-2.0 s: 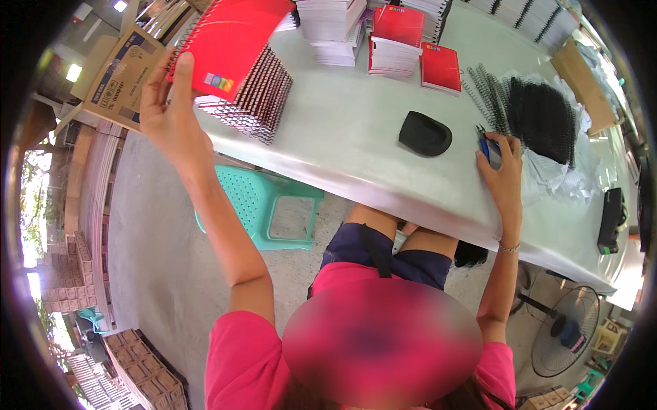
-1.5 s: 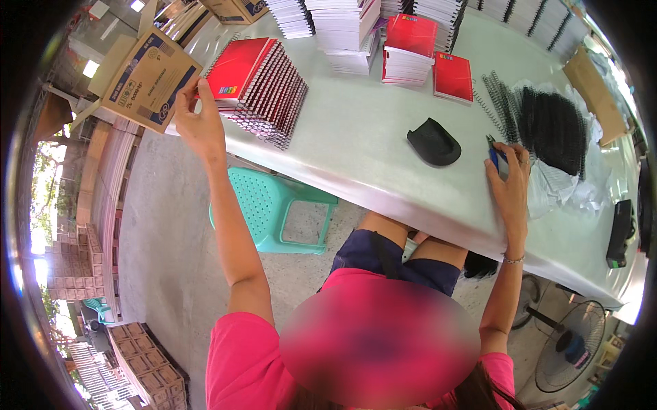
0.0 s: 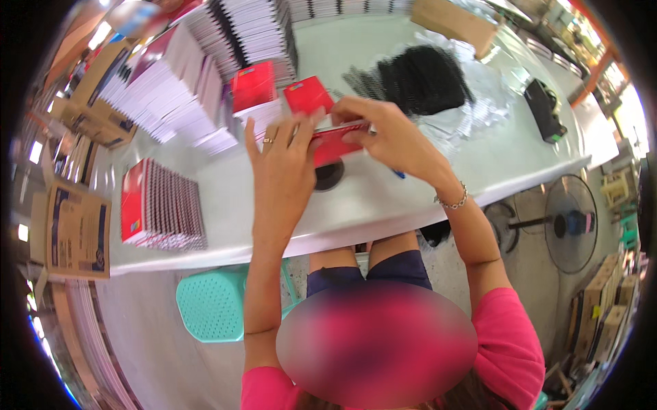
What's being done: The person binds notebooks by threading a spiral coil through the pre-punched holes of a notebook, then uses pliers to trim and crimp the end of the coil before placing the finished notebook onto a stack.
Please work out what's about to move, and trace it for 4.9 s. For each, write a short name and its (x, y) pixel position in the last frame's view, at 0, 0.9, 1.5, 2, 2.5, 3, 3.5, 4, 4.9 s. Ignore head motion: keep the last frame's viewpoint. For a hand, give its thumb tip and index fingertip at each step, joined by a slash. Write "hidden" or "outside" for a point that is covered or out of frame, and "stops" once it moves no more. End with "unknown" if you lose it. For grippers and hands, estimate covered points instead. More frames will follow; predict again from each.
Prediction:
red notebook: (328, 143) (282, 203) (284, 201) (284, 202) (284, 204) (283, 200) (281, 198) (281, 193) (279, 213)
black spiral coil: hidden hidden hidden (458, 86) (367, 172) (363, 182) (358, 179) (356, 168) (358, 211)
left hand: (312, 137)/(316, 115) (282, 204)/(277, 191) (325, 192)/(289, 189) (322, 192)/(297, 191) (319, 192)/(296, 191) (322, 194)/(296, 186) (312, 189)/(293, 181) (297, 187)/(268, 175) (294, 218)/(264, 203)
right hand: (351, 131)/(343, 113) (460, 83)/(459, 87) (471, 75)/(475, 80) (434, 80)/(418, 66) (349, 179)/(336, 168) (342, 191)/(328, 181) (332, 184)/(329, 176) (322, 178)/(323, 172) (339, 193)/(341, 176)

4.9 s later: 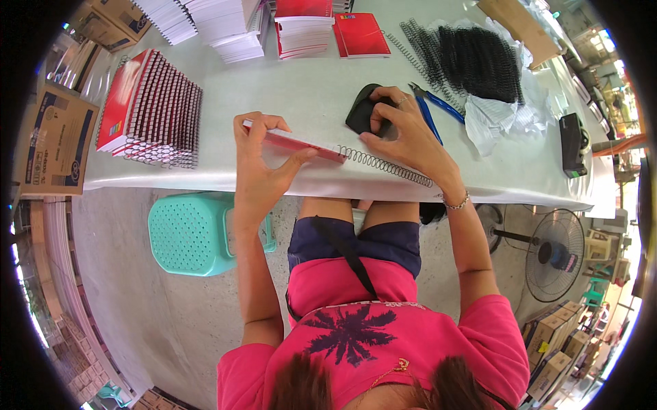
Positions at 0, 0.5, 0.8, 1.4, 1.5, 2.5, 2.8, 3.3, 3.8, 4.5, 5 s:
red notebook: (296, 143) (299, 146) (312, 146) (320, 144) (320, 142) (325, 147) (328, 148) (329, 149) (344, 131) (352, 129) (351, 124)
black spiral coil: (386, 166) (381, 179) (380, 168) (384, 159) (391, 169) (365, 161) (362, 157) (353, 159) (356, 119) (361, 115) (357, 108)
blue-handled pliers: (430, 105) (430, 105) (430, 105) (430, 105) (430, 105) (430, 105) (430, 105) (430, 105) (422, 105) (348, 167) (329, 167)
black rounded rubber pad: (370, 111) (373, 155) (388, 104) (377, 112) (379, 141) (363, 142) (358, 130) (340, 128) (371, 100) stops
left hand: (311, 154)/(281, 128) (325, 156)/(286, 126) (334, 155)/(295, 124) (338, 153)/(285, 109) (339, 154)/(284, 104) (341, 159)/(294, 106) (344, 160)/(297, 107) (344, 161)/(299, 108) (322, 130)/(305, 112) (311, 131)/(309, 119) (308, 136)/(311, 118)
right hand: (366, 140)/(373, 123) (387, 155)/(377, 147) (378, 134)/(388, 109) (392, 142)/(388, 127) (389, 145)/(381, 132) (392, 155)/(367, 143) (377, 156)/(363, 140) (354, 154)/(351, 134) (400, 117)/(421, 88) (351, 180)/(354, 135) (329, 182)/(331, 146)

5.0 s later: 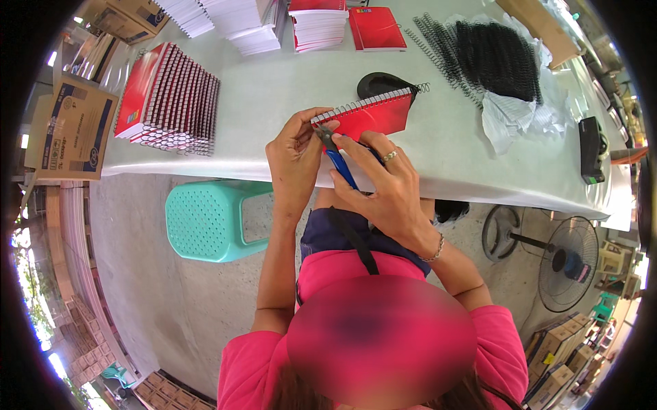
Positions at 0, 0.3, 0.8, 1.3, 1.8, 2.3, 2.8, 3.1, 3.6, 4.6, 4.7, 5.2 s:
red notebook: (364, 116) (367, 115) (171, 59) (110, 85) (147, 92) (139, 86) stops
red notebook: (377, 29) (377, 29) (377, 29) (377, 29) (377, 29) (375, 29) (386, 22) (378, 25) (420, 33) (316, 120) stops
black spiral coil: (371, 100) (369, 99) (129, 67) (116, 70) (161, 86) (154, 82) stops
blue-handled pliers: (339, 158) (351, 177) (440, 102) (443, 114) (448, 107) stops
left hand: (321, 128)/(325, 110) (319, 134)/(327, 116) (131, 92)/(117, 84) (102, 37)/(125, 20) (162, 45)/(181, 44) (250, 62)/(268, 50) (393, 54)/(406, 43) (376, 24)/(395, 5) (395, 28)/(406, 22) (316, 122)/(317, 106) (332, 124)/(325, 109) (369, 123)/(330, 112)
right hand: (341, 173)/(342, 137) (351, 162)/(339, 150) (437, 111)/(440, 93) (433, 82)/(433, 68) (400, 36)/(403, 28) (387, 41)/(399, 30) (387, 42)/(399, 29) (393, 39)/(396, 18) (431, 48)/(438, 29) (524, 85)/(521, 87) (529, 85)/(526, 88) (545, 66)/(541, 54)

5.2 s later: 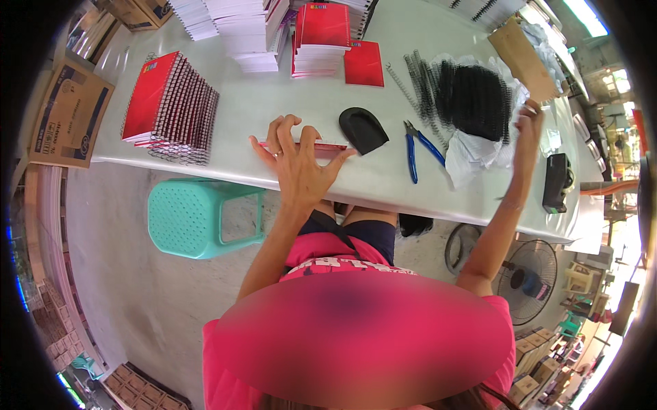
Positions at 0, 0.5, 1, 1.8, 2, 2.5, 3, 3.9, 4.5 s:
black spiral coil: (521, 121) (395, 155) (387, 162) (391, 153) (390, 149) (370, 179) (362, 182) (349, 183) (330, 177)
black rounded rubber pad: (363, 130) (363, 130) (363, 130) (363, 130) (363, 130) (358, 134) (361, 150) (350, 160) (343, 149)
left hand: (351, 152)/(319, 139) (348, 158)/(324, 144) (348, 160)/(327, 144) (334, 150)/(314, 128) (328, 148)/(302, 123) (319, 162)/(292, 129) (322, 165)/(291, 131) (325, 169)/(290, 118) (316, 171)/(281, 116)
right hand: (522, 112)/(521, 100) (377, 153)/(374, 140) (371, 162)/(366, 153) (364, 149)/(364, 144) (361, 147)/(360, 144) (363, 160)/(354, 133) (361, 175)/(351, 152) (353, 176)/(345, 154) (340, 180)/(328, 156)

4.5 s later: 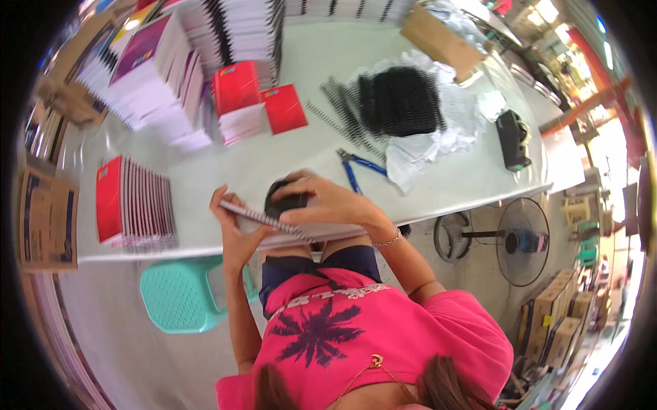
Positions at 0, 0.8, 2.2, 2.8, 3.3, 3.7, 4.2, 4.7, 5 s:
red notebook: (257, 218) (268, 216) (288, 198) (292, 198) (295, 203) (118, 185) (112, 185) (108, 193) (108, 193)
black spiral coil: (285, 228) (281, 224) (286, 192) (286, 189) (285, 190) (88, 186) (91, 186) (94, 196) (94, 196)
blue-handled pliers: (356, 166) (356, 166) (274, 226) (268, 231) (280, 250) (298, 191) (300, 181) (319, 178) (319, 178)
black rounded rubber pad: (286, 200) (281, 214) (286, 148) stops
left hand: (274, 224)/(226, 185) (289, 226)/(241, 181) (263, 206)/(262, 192) (257, 211)/(262, 195) (261, 214)/(260, 198) (98, 216)/(94, 210) (91, 211)/(92, 215) (141, 227)/(132, 229) (232, 215)/(228, 215)
right hand: (291, 230)/(276, 210) (291, 231)/(273, 210) (283, 243)/(280, 206) (275, 244)/(273, 210) (281, 229)/(274, 236) (300, 195)/(300, 169) (303, 180)/(306, 157) (289, 101)/(304, 88) (277, 114)/(305, 86)

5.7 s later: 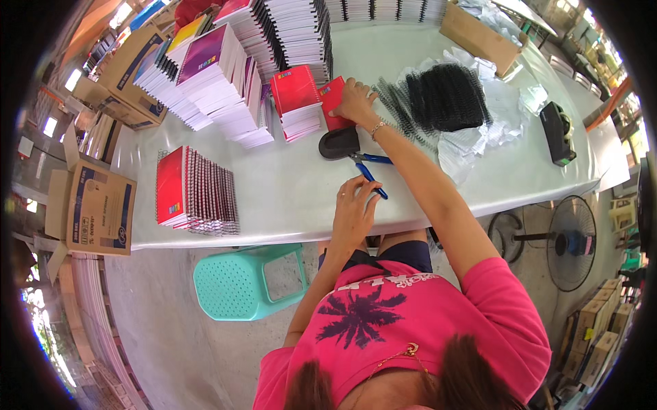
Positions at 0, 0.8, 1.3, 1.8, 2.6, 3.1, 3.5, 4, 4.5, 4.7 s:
red notebook: (337, 104) (343, 195) stops
black spiral coil: hidden hidden hidden hidden (498, 110) (490, 96) (422, 165) (408, 185) stops
left hand: (378, 197)/(379, 186) (330, 198)/(333, 178) (345, 194)/(347, 176) (366, 199)/(359, 188) (378, 198)/(361, 193) (375, 197)/(358, 192) stops
right hand: (332, 114)/(351, 83) (358, 203)/(345, 175) (365, 198)/(362, 179) (503, 97)/(503, 92) (487, 104)/(486, 108) (488, 79)/(482, 72) (409, 167)/(400, 157) (397, 193)/(390, 181) stops

